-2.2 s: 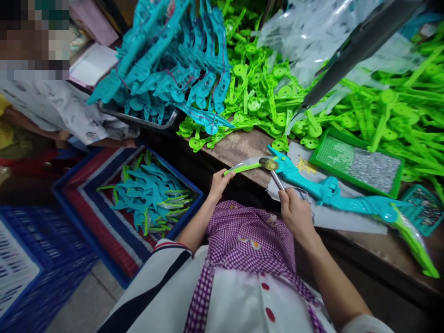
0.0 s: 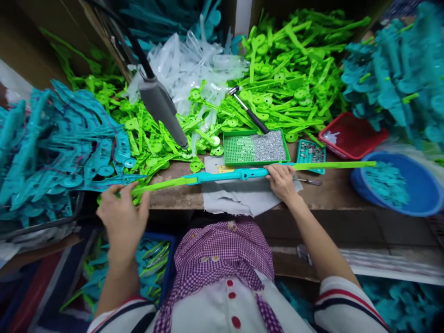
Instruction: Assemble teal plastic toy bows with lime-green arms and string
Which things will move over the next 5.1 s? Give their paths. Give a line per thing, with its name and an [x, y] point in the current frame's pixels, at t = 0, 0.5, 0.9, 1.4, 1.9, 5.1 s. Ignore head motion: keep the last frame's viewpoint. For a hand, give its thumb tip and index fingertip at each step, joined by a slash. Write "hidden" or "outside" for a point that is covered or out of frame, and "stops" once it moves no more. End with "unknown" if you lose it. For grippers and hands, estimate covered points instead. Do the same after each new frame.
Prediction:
teal toy bow with lime-green arms: [241, 174] [244, 174] [237, 179] [247, 175] [236, 176] [131, 293]
left hand: [151, 191]/[141, 184] [228, 178]/[229, 172] [218, 185]/[219, 178] [257, 179]/[250, 176] [257, 163]/[247, 174] unknown
right hand: [266, 174]/[262, 168] [307, 185]/[305, 175] [272, 192]/[268, 181] [258, 178]/[257, 172] [277, 190]/[276, 180] [141, 304]/[120, 299]

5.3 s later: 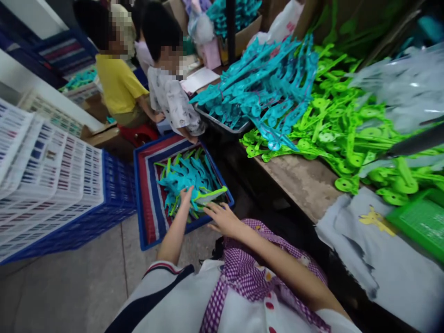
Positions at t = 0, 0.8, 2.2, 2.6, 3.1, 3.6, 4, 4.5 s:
teal bow half-shell with wiring: hidden [237, 71] [272, 42] [317, 186] [442, 229] [428, 291] outside outside
left hand: [192, 179]/[189, 178] [237, 83]/[229, 77] [269, 100]/[251, 100] [293, 223]/[285, 208] [416, 224]/[396, 222] [383, 308]/[402, 288] [436, 275]/outside [407, 240]/[412, 221]
right hand: [209, 222]/[204, 208] [285, 241]/[277, 234] [346, 169]/[338, 153] [304, 205]/[299, 197] [433, 244]/[416, 233] [435, 315]/[421, 308] outside outside

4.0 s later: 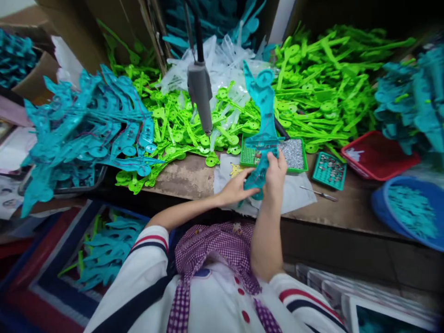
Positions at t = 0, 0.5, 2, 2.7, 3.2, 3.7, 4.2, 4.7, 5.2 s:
teal bow half-shell with wiring: [265, 141] [254, 135] [253, 136] [252, 137] [252, 138] [253, 138] [253, 140] [253, 139] [261, 136]
left hand: [261, 190]/[258, 169] [252, 174]/[248, 162] [254, 175]/[251, 162] [253, 175]/[250, 162] [255, 176]/[251, 162] [257, 177]/[253, 161] [255, 177]/[253, 163] [253, 176]/[252, 163] [257, 179]/[255, 163]
right hand: [269, 148]/[264, 146] [347, 178]/[345, 178] [258, 164]/[255, 166] [268, 168]/[268, 160] [324, 164]/[325, 168] [250, 173]/[255, 176] [256, 163]/[259, 165] [257, 163]/[256, 163] [265, 172]/[271, 160]

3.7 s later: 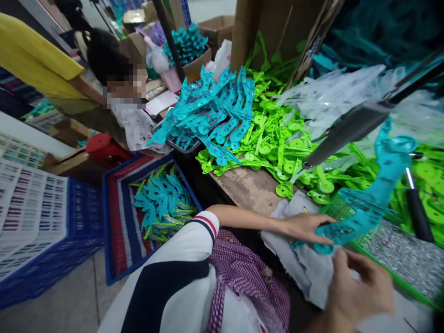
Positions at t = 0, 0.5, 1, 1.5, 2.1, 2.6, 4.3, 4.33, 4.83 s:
teal bow half-shell with wiring: [369, 203] [365, 204] [366, 203] [387, 210] [340, 297] [295, 237] [289, 234] [288, 231] [283, 227]
left hand: [335, 246]/[339, 223] [331, 243]/[337, 225] [327, 240]/[335, 224] [334, 249]/[343, 229] [275, 259]/[287, 247] [250, 239]/[254, 234] [320, 283]/[315, 277] [320, 284]/[315, 277] [331, 272]/[326, 262]
right hand: [340, 242]/[346, 250] [353, 235]/[355, 238] [348, 232]/[343, 230] [359, 253]/[380, 247] outside [364, 314]/[367, 305] unknown

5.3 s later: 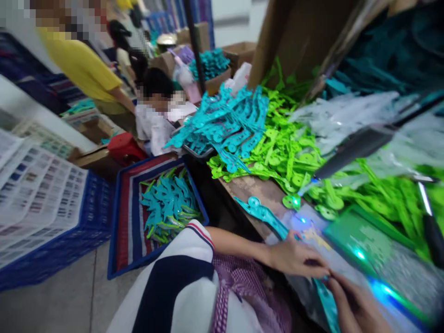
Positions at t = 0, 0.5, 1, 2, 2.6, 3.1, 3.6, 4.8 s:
teal bow half-shell with wiring: [291, 240] [298, 243] [294, 249] [302, 246] stops
left hand: [327, 282]/[322, 275] [322, 277]/[318, 278] [286, 215]/[281, 211] [307, 271]/[308, 274] [273, 267]/[280, 264] [300, 296]/[303, 297] [304, 277]/[301, 280] [303, 244]/[299, 247]
right hand: [327, 286]/[326, 275] [327, 281]/[319, 277] [347, 296]/[340, 292] [303, 256]/[296, 243] [288, 299]/[304, 323] [288, 292]/[278, 302] [307, 299]/[296, 298] outside

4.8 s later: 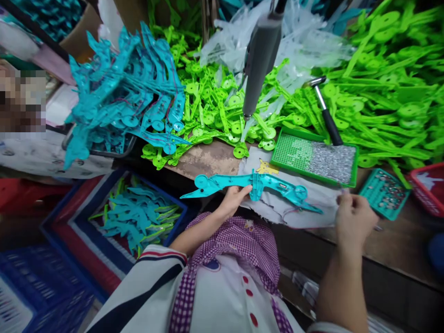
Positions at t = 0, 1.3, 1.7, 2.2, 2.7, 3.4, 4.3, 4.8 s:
teal bow half-shell with wiring: [257, 184] [259, 185] [257, 184] [259, 185] [259, 188] [257, 187] [256, 178] [247, 178]
left hand: [255, 185]/[256, 187] [257, 188]/[258, 187] [255, 188]/[258, 182] [257, 189]/[258, 181] [258, 192]/[260, 188] [253, 184]/[252, 187] [194, 144]/[191, 145] [176, 163]/[174, 167]
right hand: [339, 191]/[332, 196] [268, 192]/[272, 198] [264, 191]/[266, 193] [270, 192]/[271, 194] [262, 188]/[265, 192] [262, 185]/[264, 189] [267, 187]/[267, 180] [280, 198]/[280, 198]

